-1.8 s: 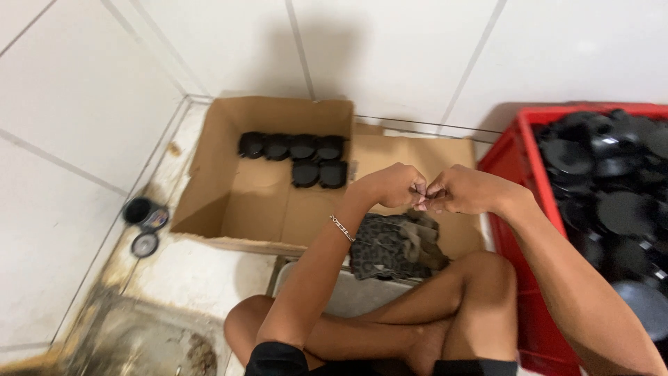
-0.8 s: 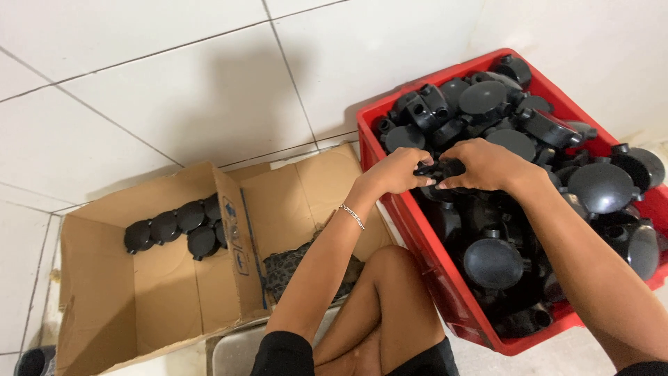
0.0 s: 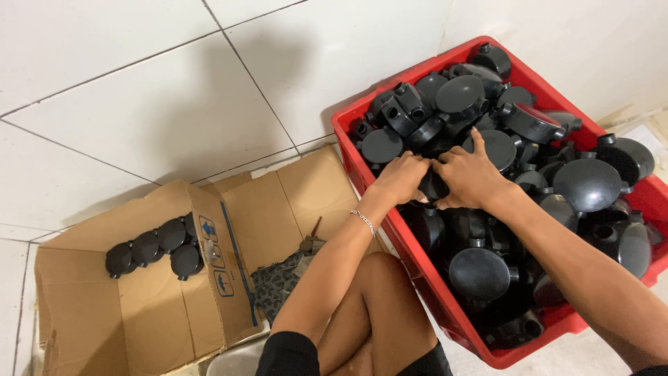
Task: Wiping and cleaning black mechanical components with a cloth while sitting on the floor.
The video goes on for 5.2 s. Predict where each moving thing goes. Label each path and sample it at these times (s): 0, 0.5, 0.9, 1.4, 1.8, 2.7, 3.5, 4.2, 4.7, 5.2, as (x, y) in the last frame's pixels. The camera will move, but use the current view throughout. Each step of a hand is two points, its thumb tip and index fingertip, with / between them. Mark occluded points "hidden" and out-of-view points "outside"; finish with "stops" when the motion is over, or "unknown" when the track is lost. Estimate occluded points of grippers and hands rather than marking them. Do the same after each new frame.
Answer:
round black plastic component: (434, 182) (424, 178) (380, 197) (283, 283) (277, 301) (284, 294) (287, 296) (286, 292) (290, 288) (287, 294)
small grey wiping rag: (307, 254) (307, 254) (307, 254) (307, 254) (307, 254) (312, 271) (282, 285) (289, 288) (284, 301) (275, 295)
left hand: (421, 201)/(427, 163) (415, 201)/(413, 158) (373, 224)/(369, 177) (293, 307)/(273, 260) (289, 319)/(267, 278) (298, 306)/(268, 287) (303, 306)/(276, 286) stops
right hand: (440, 205)/(434, 164) (423, 209)/(418, 160) (388, 230)/(376, 181) (302, 304)/(277, 264) (295, 320)/(267, 284) (311, 271)/(312, 259) (286, 284)/(284, 272) (301, 290)/(296, 283) (297, 310)/(291, 303) (289, 297)/(276, 282)

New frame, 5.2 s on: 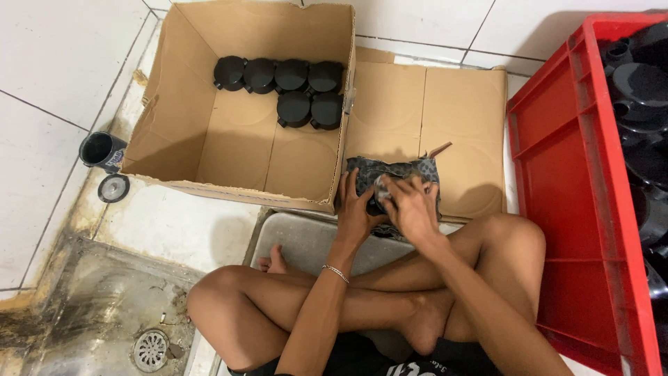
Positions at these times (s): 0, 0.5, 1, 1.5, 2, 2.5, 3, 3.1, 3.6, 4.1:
small grey wiping rag: (386, 189) (408, 191) (400, 204) (388, 186) (402, 198) (384, 196) (404, 193) (399, 189) (407, 204) (394, 187)
right hand: (386, 202)/(382, 179) (407, 196)/(407, 187) (397, 218)/(399, 209) (384, 195)/(383, 187) (401, 197)/(401, 190) (379, 194)/(381, 188) (400, 194)/(403, 185) (392, 195)/(394, 184) (404, 215)/(406, 206) (392, 194)/(394, 172)

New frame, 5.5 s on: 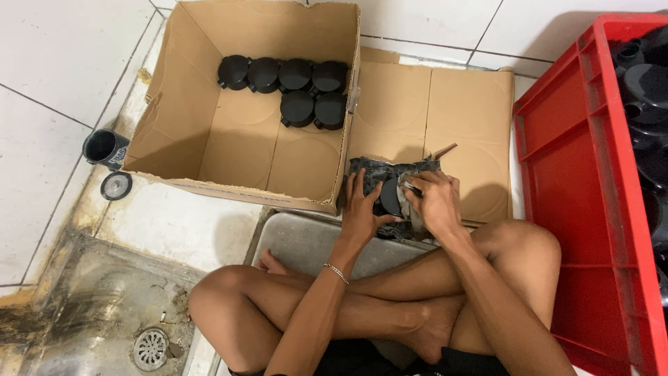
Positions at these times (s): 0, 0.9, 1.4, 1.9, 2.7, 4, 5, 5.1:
small grey wiping rag: (410, 198) (404, 185) (405, 207) (389, 192) (390, 195) (405, 187) (403, 187) (392, 188)
right hand: (403, 189)/(405, 180) (413, 193)/(401, 181) (415, 218)/(397, 213) (397, 207)/(385, 198) (394, 204)/(388, 193) (405, 185)/(402, 176) (405, 190)/(400, 179) (394, 194)/(387, 186)

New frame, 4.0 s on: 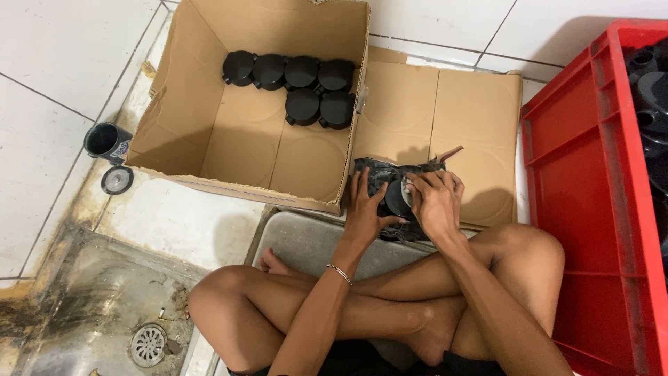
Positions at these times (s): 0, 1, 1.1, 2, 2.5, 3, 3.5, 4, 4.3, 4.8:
small grey wiping rag: (410, 189) (409, 189) (398, 190) (404, 188) (420, 207) (396, 193) (416, 206) (403, 188) (406, 207) (412, 191)
right hand: (410, 187)/(408, 178) (410, 192)/(405, 181) (399, 196)/(392, 188) (397, 193)/(395, 187) (416, 207)/(412, 203) (393, 189)/(391, 187) (407, 209)/(406, 204) (399, 195)/(398, 188) (402, 217)/(399, 211) (407, 187)/(408, 181)

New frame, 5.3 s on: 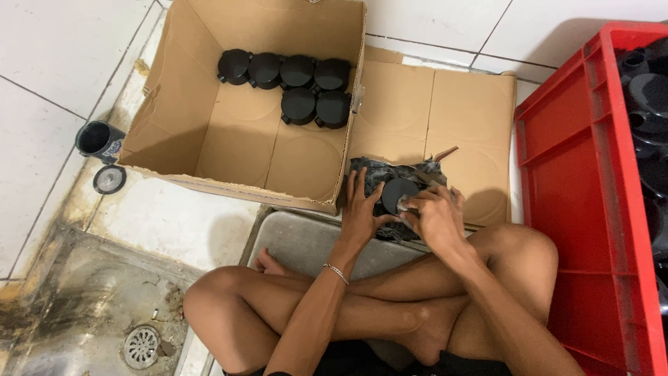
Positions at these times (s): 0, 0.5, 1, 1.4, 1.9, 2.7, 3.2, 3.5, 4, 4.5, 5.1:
small grey wiping rag: (409, 205) (398, 187) (418, 202) (396, 187) (416, 201) (414, 202) (390, 193) (412, 202) (399, 184) (416, 201) (399, 206)
right hand: (406, 216)/(404, 207) (393, 193)/(393, 187) (415, 207)/(416, 202) (389, 193)/(391, 188) (414, 204)/(411, 198) (409, 210)/(410, 202) (387, 197)/(384, 191) (405, 212)/(406, 205) (394, 189)/(395, 182) (410, 201)/(412, 195) (392, 216)/(389, 205)

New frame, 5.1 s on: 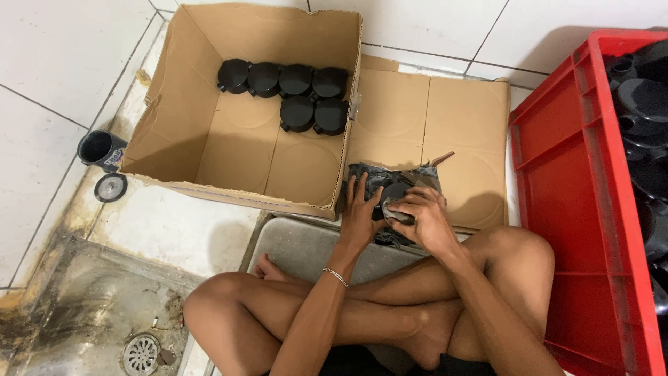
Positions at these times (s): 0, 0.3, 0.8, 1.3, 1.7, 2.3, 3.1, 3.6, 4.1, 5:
small grey wiping rag: (398, 210) (416, 203) (421, 201) (427, 202) (411, 199) (422, 205) (420, 203) (404, 200) (417, 201) (408, 206)
right hand: (391, 219)/(388, 208) (415, 201)/(415, 190) (421, 187)/(426, 181) (429, 182)/(434, 178) (406, 196)/(408, 184) (416, 191)/(418, 181) (418, 191)/(422, 182) (394, 207)/(392, 196) (411, 191)/(416, 181) (398, 201)/(399, 191)

